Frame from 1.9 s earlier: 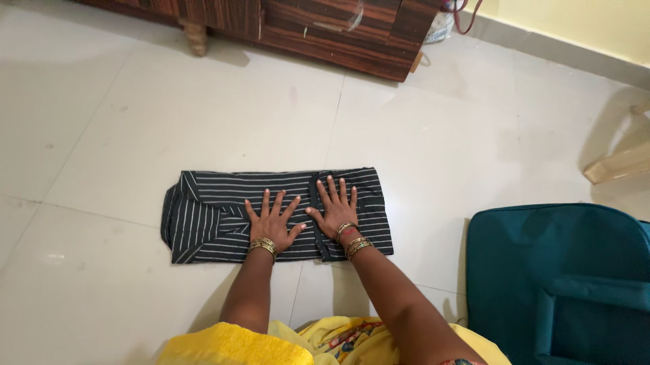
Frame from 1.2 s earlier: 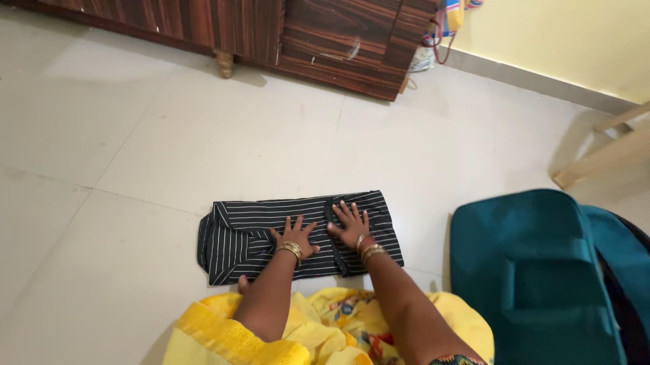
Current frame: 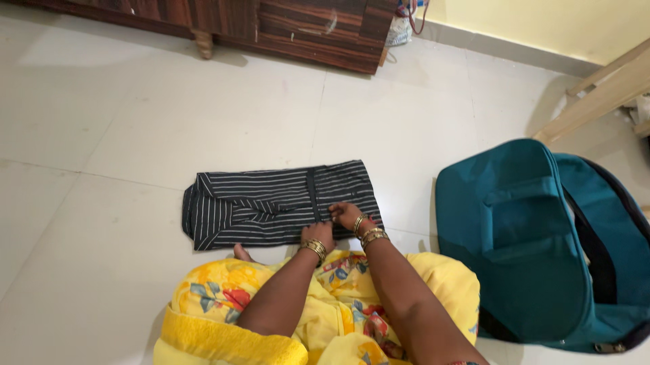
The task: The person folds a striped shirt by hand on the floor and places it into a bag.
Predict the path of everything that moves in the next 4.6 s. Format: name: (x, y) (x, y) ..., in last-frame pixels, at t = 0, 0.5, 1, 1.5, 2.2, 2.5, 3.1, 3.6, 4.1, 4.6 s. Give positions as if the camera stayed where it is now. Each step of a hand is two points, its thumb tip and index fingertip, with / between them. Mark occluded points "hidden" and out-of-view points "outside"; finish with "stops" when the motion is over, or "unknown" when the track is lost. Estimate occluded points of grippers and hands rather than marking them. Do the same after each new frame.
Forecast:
black shirt with white stripes: (282, 207) (280, 208) (282, 209) (280, 209) (280, 211) (292, 207) (303, 197) (274, 204) (267, 204) (276, 199)
left hand: (335, 243)/(328, 226) (347, 255)/(334, 234) (343, 257)/(336, 234) (349, 252)/(338, 230) (346, 240)/(336, 222) (348, 237)/(338, 218) (234, 173)/(222, 166) (181, 179)/(182, 183) (189, 169)/(191, 175) (222, 170)/(210, 177)
right hand: (330, 217)/(325, 208) (311, 170)/(311, 162) (304, 163)/(304, 158) (351, 180)/(353, 180) (361, 198)/(374, 195) (368, 189)/(372, 191) (356, 157)/(364, 156) (285, 186)/(296, 183) (269, 209)/(280, 178) (309, 212)/(305, 184)

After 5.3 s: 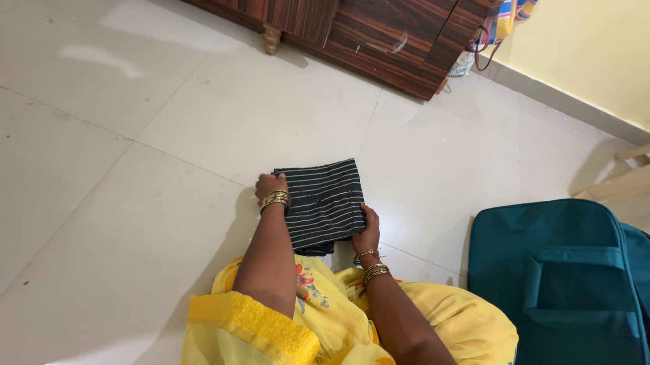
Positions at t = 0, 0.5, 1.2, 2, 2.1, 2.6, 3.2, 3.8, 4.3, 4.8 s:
black shirt with white stripes: (322, 205) (322, 202) (321, 197) (344, 192) (343, 194) (346, 199) (344, 202) (345, 204) (340, 207) (341, 208)
left hand: (283, 177)/(273, 180) (282, 175)/(270, 178) (283, 171)/(281, 175) (300, 184)/(284, 178) (307, 191)/(292, 185) (321, 218)/(306, 211) (312, 232)/(300, 219) (364, 235)/(359, 206) (363, 235)/(360, 212) (364, 235)/(363, 210)
right hand: (355, 226)/(362, 204) (334, 242)/(331, 245) (329, 227)/(334, 220) (395, 211)/(386, 217) (368, 224)/(364, 231) (380, 215)/(382, 219) (371, 228)/(379, 228) (352, 199)/(369, 180) (351, 180)/(368, 168) (350, 173)/(366, 166)

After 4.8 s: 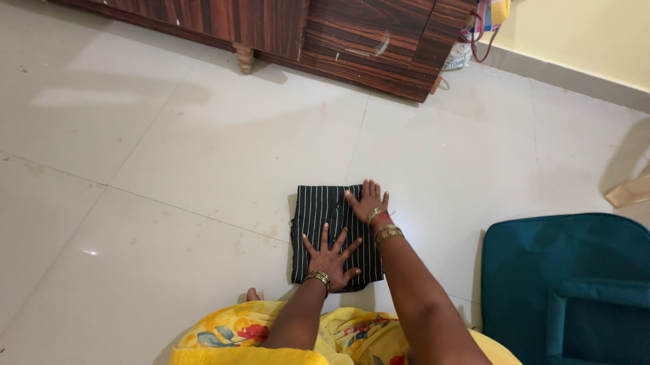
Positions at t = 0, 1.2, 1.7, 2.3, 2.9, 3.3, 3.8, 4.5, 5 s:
black shirt with white stripes: (337, 236) (338, 236) (341, 236) (377, 174) (353, 237) (353, 237) (354, 239) (356, 233) (357, 233)
left hand: (361, 271)/(359, 240) (364, 271)/(363, 239) (364, 273)/(364, 241) (329, 223)/(324, 218) (302, 231)/(299, 234) (304, 224)/(301, 227) (316, 203)/(309, 203) (317, 200)/(312, 202) (317, 199)/(312, 197)
right hand: (344, 195)/(364, 183) (337, 201)/(343, 185) (339, 207)/(347, 190) (382, 187)/(381, 183) (381, 253)/(385, 253) (405, 227)/(406, 225) (392, 211)/(393, 213) (397, 207)/(400, 204) (399, 207)/(404, 203)

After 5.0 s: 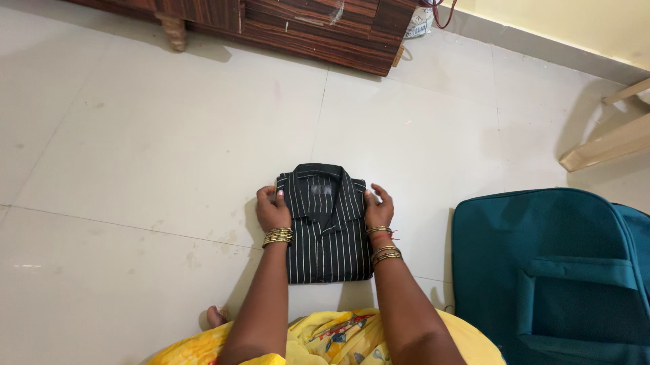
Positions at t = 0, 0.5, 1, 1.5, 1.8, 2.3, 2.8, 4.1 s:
black shirt with white stripes: (325, 225) (323, 222) (318, 236) (324, 241) (320, 244) stops
left hand: (279, 191)/(274, 191) (302, 191)/(295, 188) (290, 209)/(283, 207) (303, 242)/(299, 244) (307, 242)/(303, 241) (308, 237)/(306, 235) (307, 237)/(304, 239) (313, 233)/(313, 231)
right hand: (367, 191)/(372, 186) (344, 195)/(349, 190) (333, 216)/(344, 196) (342, 239)/(348, 232) (332, 231)/(336, 236) (324, 232)/(328, 226) (324, 234)/(327, 233) (321, 235)/(333, 218)

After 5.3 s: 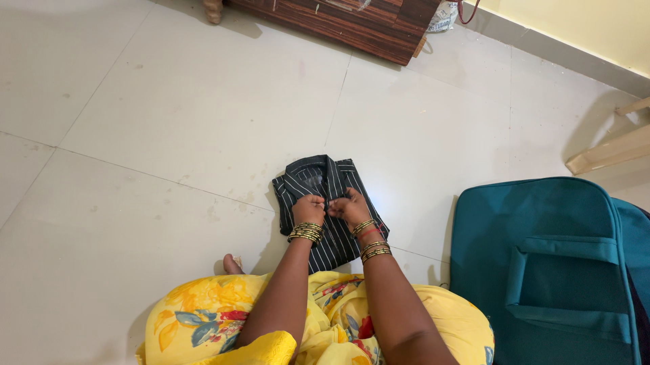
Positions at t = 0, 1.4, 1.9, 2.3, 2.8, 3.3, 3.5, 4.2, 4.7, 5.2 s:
left hand: (321, 203)/(323, 201) (319, 200)/(314, 189) (323, 201)/(312, 187) (319, 199)/(309, 187) (320, 200)/(311, 191) (289, 185)/(272, 180) (293, 192)/(277, 186) (355, 228)/(345, 204) (354, 232)/(342, 211) (357, 230)/(348, 204)
right hand: (335, 203)/(338, 192) (322, 204)/(335, 187) (321, 203)/(335, 187) (326, 206)/(336, 188) (329, 202)/(335, 189) (351, 192)/(351, 189) (345, 198)/(347, 191) (361, 191)/(363, 181) (339, 191)/(347, 167) (273, 203)/(281, 176)

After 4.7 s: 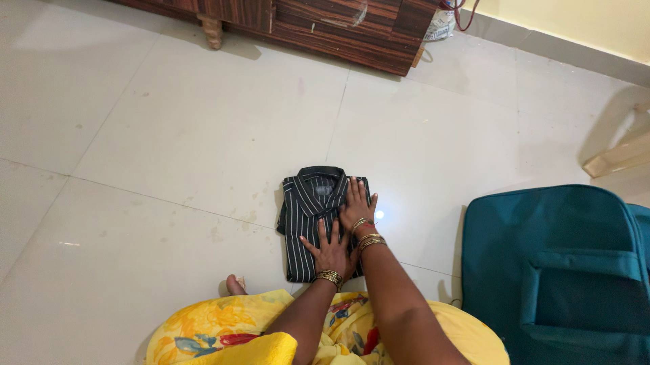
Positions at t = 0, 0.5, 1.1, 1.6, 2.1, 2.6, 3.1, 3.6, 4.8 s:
black shirt with white stripes: (325, 225) (325, 225) (325, 225) (325, 225) (338, 216) (334, 213) (329, 208) (332, 208) (297, 196)
left hand: (359, 248)/(346, 226) (362, 246)/(351, 219) (359, 267)/(352, 232) (319, 218)/(301, 201) (279, 176)/(271, 168) (184, 167)/(195, 169) (192, 163)/(200, 165) (204, 164)/(209, 165) (186, 164)/(196, 172)
right hand: (343, 206)/(350, 181) (275, 221)/(283, 194) (306, 179)/(305, 187) (342, 206)/(358, 187) (380, 194)/(371, 192) (311, 211)/(309, 207) (301, 186)/(306, 186) (378, 188)/(380, 190) (332, 196)/(343, 199)

